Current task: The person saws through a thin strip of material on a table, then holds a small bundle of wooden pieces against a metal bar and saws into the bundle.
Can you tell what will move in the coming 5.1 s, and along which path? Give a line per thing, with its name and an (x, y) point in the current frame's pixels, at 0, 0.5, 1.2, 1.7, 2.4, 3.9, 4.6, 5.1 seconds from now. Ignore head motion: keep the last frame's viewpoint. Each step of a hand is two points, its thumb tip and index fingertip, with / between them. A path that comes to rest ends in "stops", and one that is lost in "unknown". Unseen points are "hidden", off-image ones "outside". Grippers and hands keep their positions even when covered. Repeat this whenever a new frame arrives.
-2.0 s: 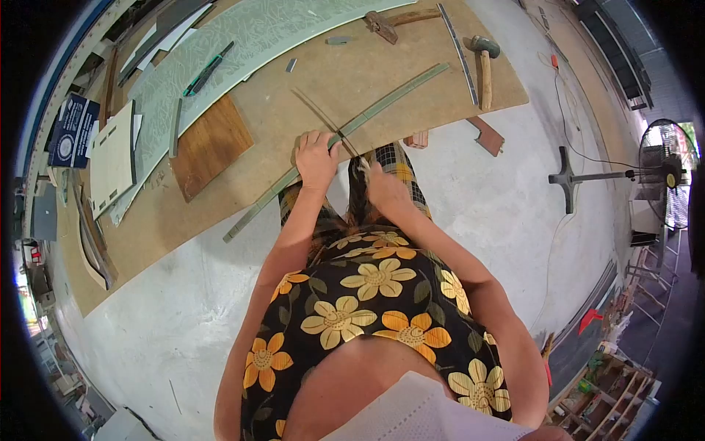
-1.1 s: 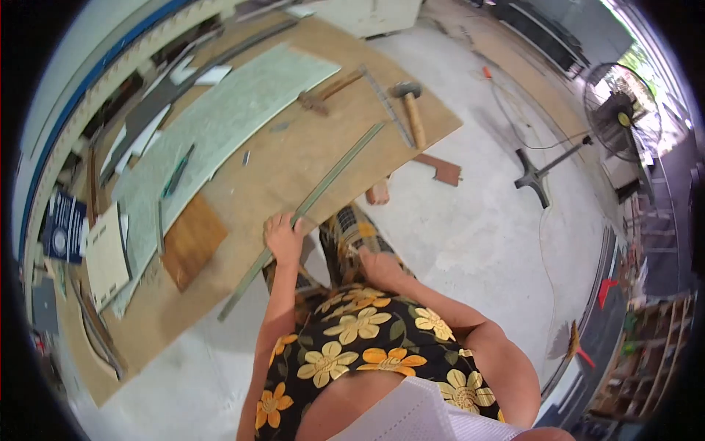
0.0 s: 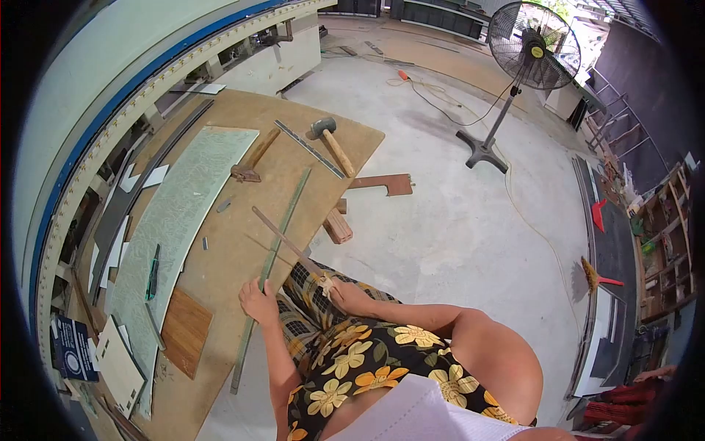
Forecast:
hacksaw blade with cloth-wrapped handle: (297, 251) (312, 240) (317, 235) (310, 240) (279, 273) (267, 272) (268, 269) (276, 259)
right hand: (330, 289)/(334, 288) (336, 281)/(333, 278) (338, 282)/(334, 272) (337, 284)/(336, 281) (323, 295)/(328, 290) (308, 286)/(311, 281) stops

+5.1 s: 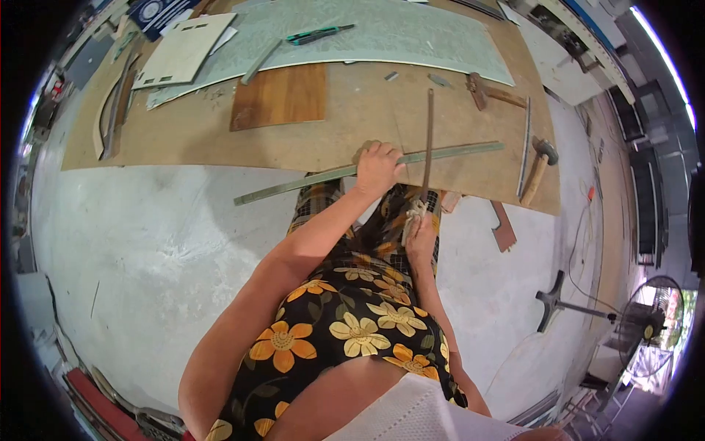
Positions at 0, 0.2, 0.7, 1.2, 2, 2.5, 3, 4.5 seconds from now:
hacksaw blade with cloth-wrapped handle: (427, 168) (430, 164) (430, 162) (434, 165) (417, 155) (410, 152) (410, 150) (411, 159)
right hand: (416, 214)/(417, 213) (417, 214)/(417, 214) (417, 214)/(417, 213) (419, 214)/(419, 212) (419, 209)/(423, 211) (416, 204)/(422, 204) (418, 200)/(423, 200) (418, 212)/(423, 211)

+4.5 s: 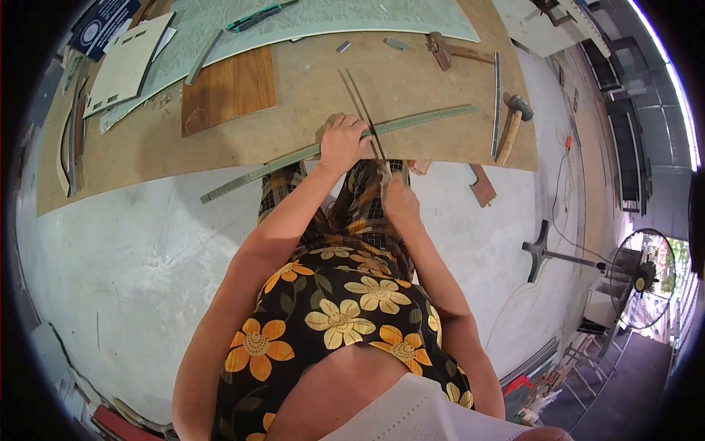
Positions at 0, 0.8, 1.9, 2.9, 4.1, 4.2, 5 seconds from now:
right hand: (388, 185)/(393, 184) (392, 194)/(393, 191) (378, 172)/(382, 168) (380, 175)/(387, 167) stops

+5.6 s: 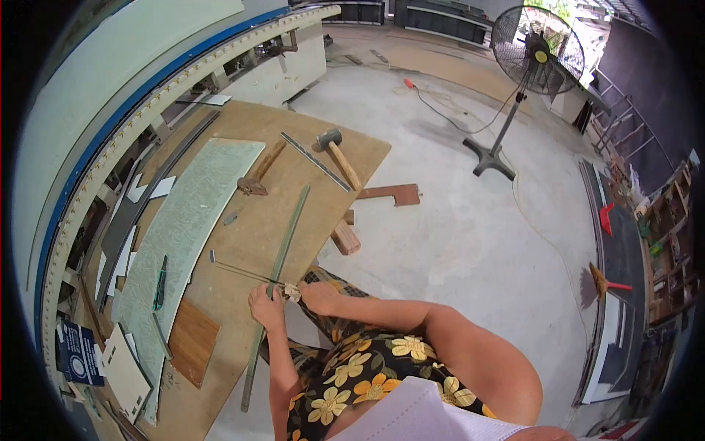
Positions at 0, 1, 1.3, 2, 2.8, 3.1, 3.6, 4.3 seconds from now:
hacksaw blade with cloth-wrapped handle: (266, 279) (265, 282) (270, 283) (271, 283) (280, 284) (279, 274) (276, 277) (267, 277)
right hand: (306, 294)/(307, 289) (305, 294)/(307, 290) (314, 296)/(314, 292) (317, 296)/(317, 292) (328, 299)/(327, 293) (325, 294)/(327, 290) (323, 293)/(324, 288) (312, 288)/(313, 285)

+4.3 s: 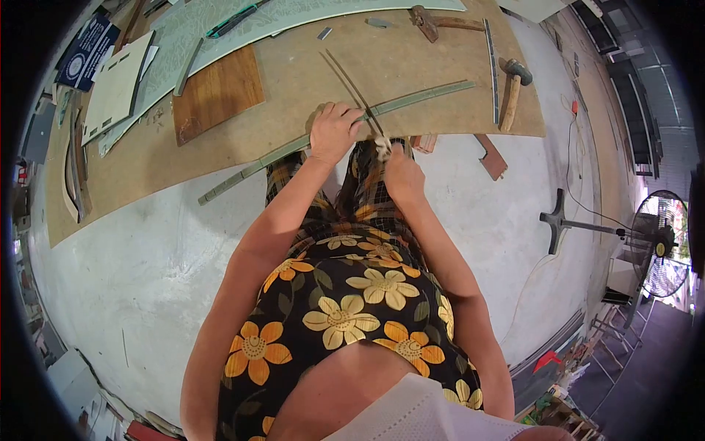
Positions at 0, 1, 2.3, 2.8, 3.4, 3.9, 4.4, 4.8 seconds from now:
hacksaw blade with cloth-wrapped handle: (365, 105) (371, 111) (383, 132) (374, 115) (370, 111) (365, 104) (356, 92) (378, 124)
right hand: (393, 158)/(395, 156) (397, 170)/(400, 167) (409, 193)/(410, 187) (400, 176)/(402, 172) (397, 170)/(401, 166) (393, 161)/(396, 156) (387, 149)/(390, 146) (403, 184)/(406, 178)

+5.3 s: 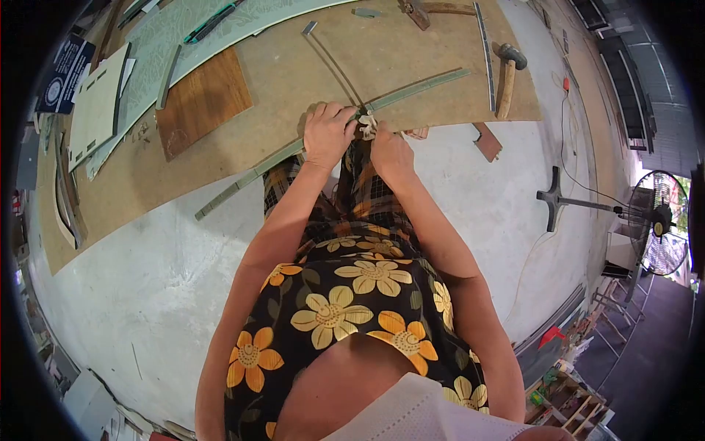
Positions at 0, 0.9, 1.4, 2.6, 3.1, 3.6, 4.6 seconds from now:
hacksaw blade with cloth-wrapped handle: (348, 85) (369, 117) (369, 118) (369, 111) (366, 109) (368, 112) (377, 106)
right hand: (379, 137)/(382, 134) (397, 171)/(399, 166) (398, 173)/(400, 168) (402, 170)/(403, 167) (397, 166)/(399, 161) (401, 173)/(403, 168) (407, 164)/(410, 160)

